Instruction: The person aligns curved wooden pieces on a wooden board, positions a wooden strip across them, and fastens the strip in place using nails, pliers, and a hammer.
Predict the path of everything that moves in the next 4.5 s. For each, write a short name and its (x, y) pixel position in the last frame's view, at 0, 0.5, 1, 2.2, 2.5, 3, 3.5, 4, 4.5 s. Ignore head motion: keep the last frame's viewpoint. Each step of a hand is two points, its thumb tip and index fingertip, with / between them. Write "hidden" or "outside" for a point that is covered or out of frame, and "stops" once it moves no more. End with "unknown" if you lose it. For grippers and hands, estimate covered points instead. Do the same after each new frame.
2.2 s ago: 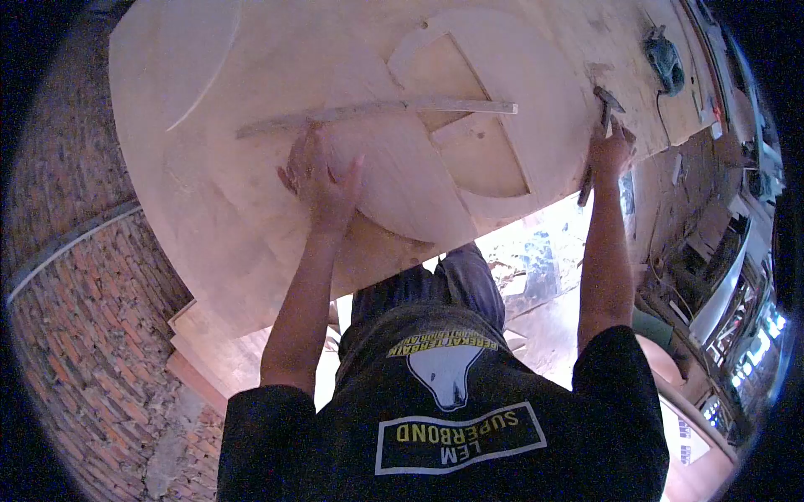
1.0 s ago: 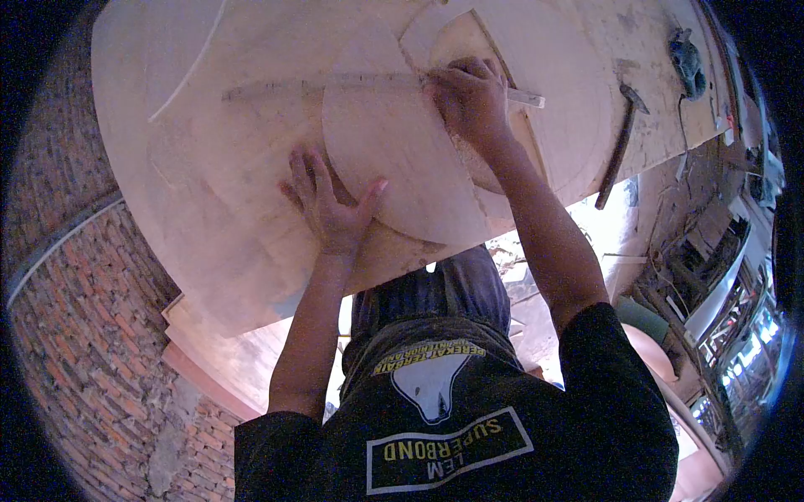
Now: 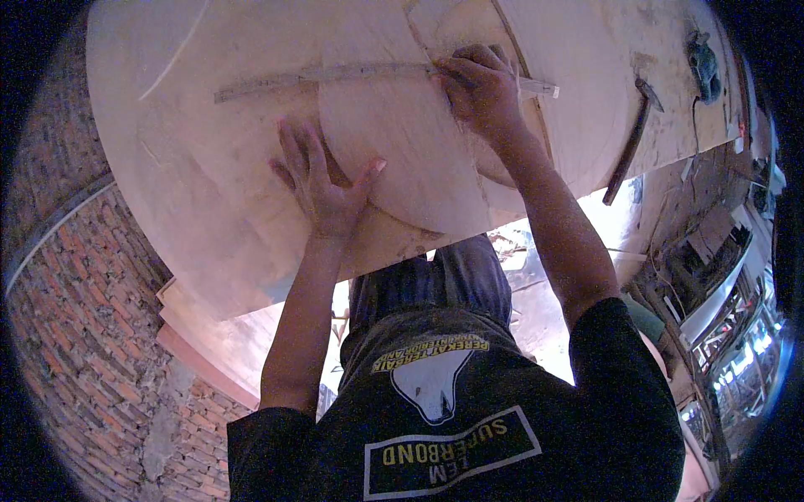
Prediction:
long thin wooden strip: (387, 70) (388, 55) (389, 81) (385, 96) (378, 88) (382, 117) (394, 138) (395, 134) (404, 146)
semicircular plywood piece: (393, 123) (392, 124) (391, 127) (389, 138) (394, 150) (401, 155) stops
left hand: (382, 164)/(308, 121) (379, 166)/(308, 126) (378, 166)/(303, 126) (376, 167)/(289, 133) (374, 172)/(292, 149) (443, 225)/(393, 210) (442, 225)/(393, 210) (441, 226)/(395, 210) (444, 225)/(375, 219)
right hand: (441, 77)/(443, 61) (441, 68)/(444, 53) (442, 81)/(441, 65) (438, 92)/(435, 78) (433, 89)/(431, 71) (432, 102)/(428, 89) (439, 119)/(434, 107) (442, 124)/(436, 115) (447, 135)/(439, 125)

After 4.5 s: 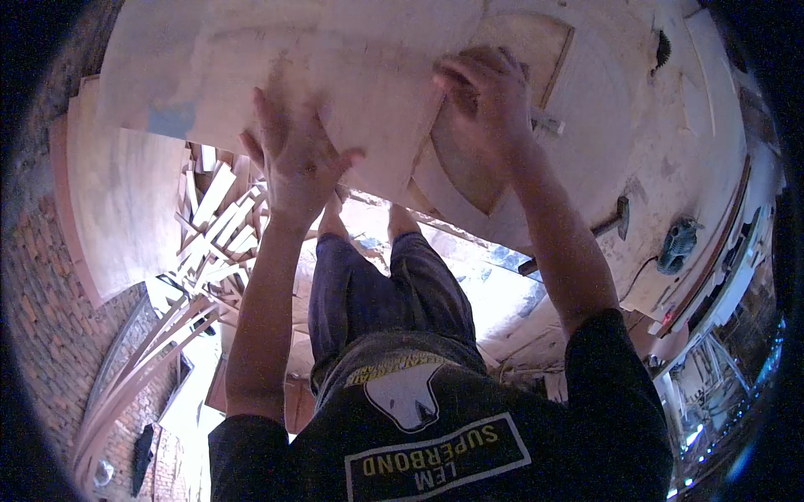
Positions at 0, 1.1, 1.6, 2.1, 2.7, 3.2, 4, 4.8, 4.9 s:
long thin wooden strip: (400, 50) (386, 120) (389, 95) (392, 127) (406, 43) (417, 32) (390, 113) (388, 111) (387, 123)
left hand: (363, 160)/(308, 92) (400, 176)/(318, 137) (404, 168)/(318, 130) (401, 166)/(324, 126) (397, 164)/(359, 123) (393, 165)/(373, 127) (398, 171)/(351, 126) (403, 169)/(330, 134) (401, 166)/(328, 133)
right hand: (445, 76)/(447, 61) (443, 123)/(441, 106) (443, 117)/(440, 101) (445, 138)/(442, 121) (454, 68)/(457, 54) (453, 63)/(458, 49) (444, 117)/(441, 100) (444, 128)/(444, 111) (443, 132)/(442, 116)

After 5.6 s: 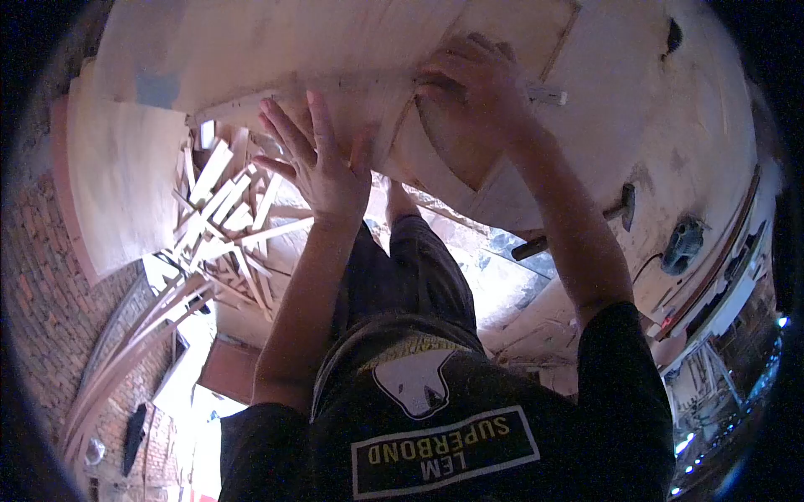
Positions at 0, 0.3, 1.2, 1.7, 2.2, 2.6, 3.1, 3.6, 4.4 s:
hammer with wooden handle: (595, 220) (595, 220) (595, 220) (595, 220) (595, 220) (595, 220) (581, 228) (644, 227) (648, 203)
left hand: (377, 128)/(312, 88) (342, 131)/(285, 82) (343, 22)/outside (321, 24)/outside (321, 10)/outside (178, 36)/(135, 37) (215, 175)/(200, 187) (208, 134)/(254, 124) (214, 117)/(253, 122)
right hand: (426, 91)/(425, 65) (495, 98)/(506, 74) (371, 331)/(371, 330) (406, 292)/(410, 293) (466, 291)/(474, 302) (607, 221)/(621, 219) (602, 211)/(626, 202) (650, 184)/(661, 180) (647, 176)/(661, 176)

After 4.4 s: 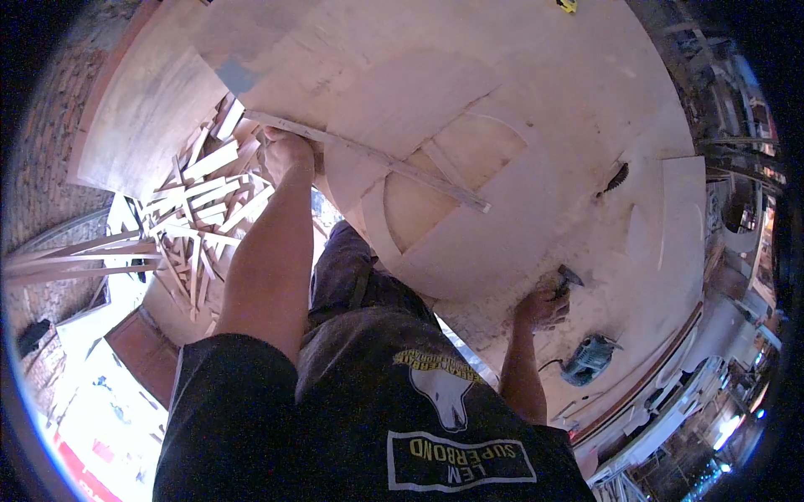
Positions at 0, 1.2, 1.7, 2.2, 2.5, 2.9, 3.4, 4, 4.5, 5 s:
left hand: (267, 124)/(283, 142) (263, 127)/(288, 146) (269, 121)/(293, 140) (268, 120)/(295, 142) (266, 126)/(287, 144) (265, 124)/(296, 143) (277, 118)/(296, 132) (272, 116)/(295, 140) (268, 128)/(287, 142) (270, 172)/(264, 172)
right hand: (554, 286)/(569, 289) (555, 279)/(567, 288) (555, 287)/(569, 290) (555, 286)/(569, 289) (555, 287)/(568, 290) (554, 289)/(568, 291) (555, 288)/(569, 290) (555, 288)/(570, 289) (551, 291)/(569, 291) (461, 331)/(462, 339)

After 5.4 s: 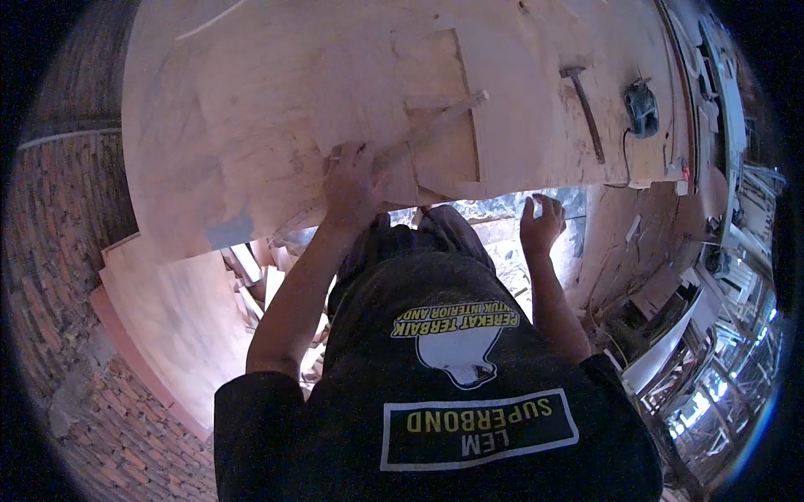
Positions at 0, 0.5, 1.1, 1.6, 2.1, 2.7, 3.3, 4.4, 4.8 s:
long thin wooden strip: (389, 153) (398, 145) (403, 138) (415, 137) hidden hidden hidden (384, 155) (384, 155)
red-handled pliers: (686, 172) (686, 172) (686, 172) (686, 172) (686, 172) (686, 172) (687, 172) (552, 292) (473, 214)
left hand: (385, 173)/(375, 148) (402, 154)/(393, 143) (399, 154)/(393, 136) (448, 171)/(433, 155) (639, 210)/(642, 209) (691, 191)/(694, 189) (658, 234)/(657, 231) (580, 327)/(576, 302) (491, 296)/(460, 291)
right hand: (529, 201)/(536, 196) (489, 167)/(504, 144) (480, 169)/(485, 171) (572, 241)/(576, 244) (637, 237)/(635, 238) (648, 250)/(648, 250) (693, 179)/(692, 175) (577, 321)/(567, 306) (507, 262)/(485, 235)

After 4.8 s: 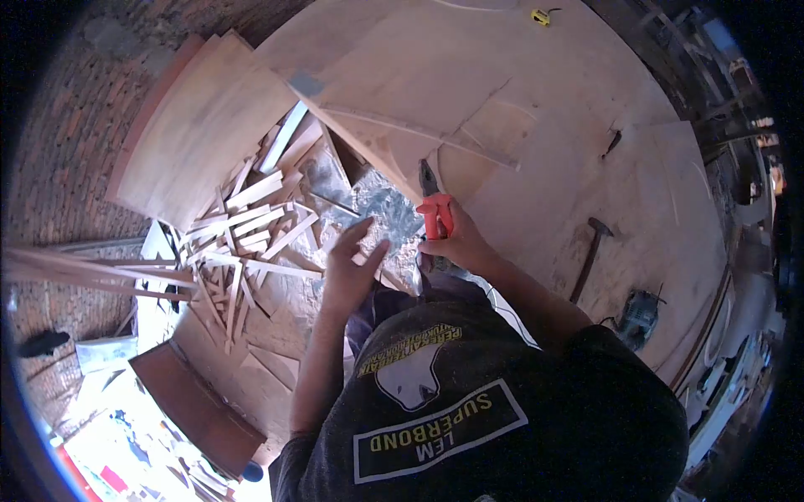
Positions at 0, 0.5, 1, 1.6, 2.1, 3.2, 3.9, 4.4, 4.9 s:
long thin wooden strip: (422, 133) (422, 133) (429, 131) (429, 134) (440, 133) (450, 136) (463, 128) stops
red-handled pliers: (433, 206) (425, 180) (426, 170) (412, 168) (418, 140) (421, 140) (409, 155) (452, 217) (529, 278)
left hand: (385, 245)/(370, 221) (393, 128)/(396, 115) (420, 134)/(423, 124) (399, 127)/(406, 120) (390, 120)/(402, 120) (397, 118)/(401, 112) (411, 126)/(424, 126) (460, 187)/(466, 190) (487, 202)/(487, 196)
right hand: (422, 245)/(426, 207) (419, 173)/(415, 173) (420, 159)/(419, 162) (408, 149)/(407, 151) (416, 124)/(417, 122) (429, 121)/(422, 121) (407, 133)/(394, 143) (453, 208)/(443, 210) (532, 281)/(526, 277)

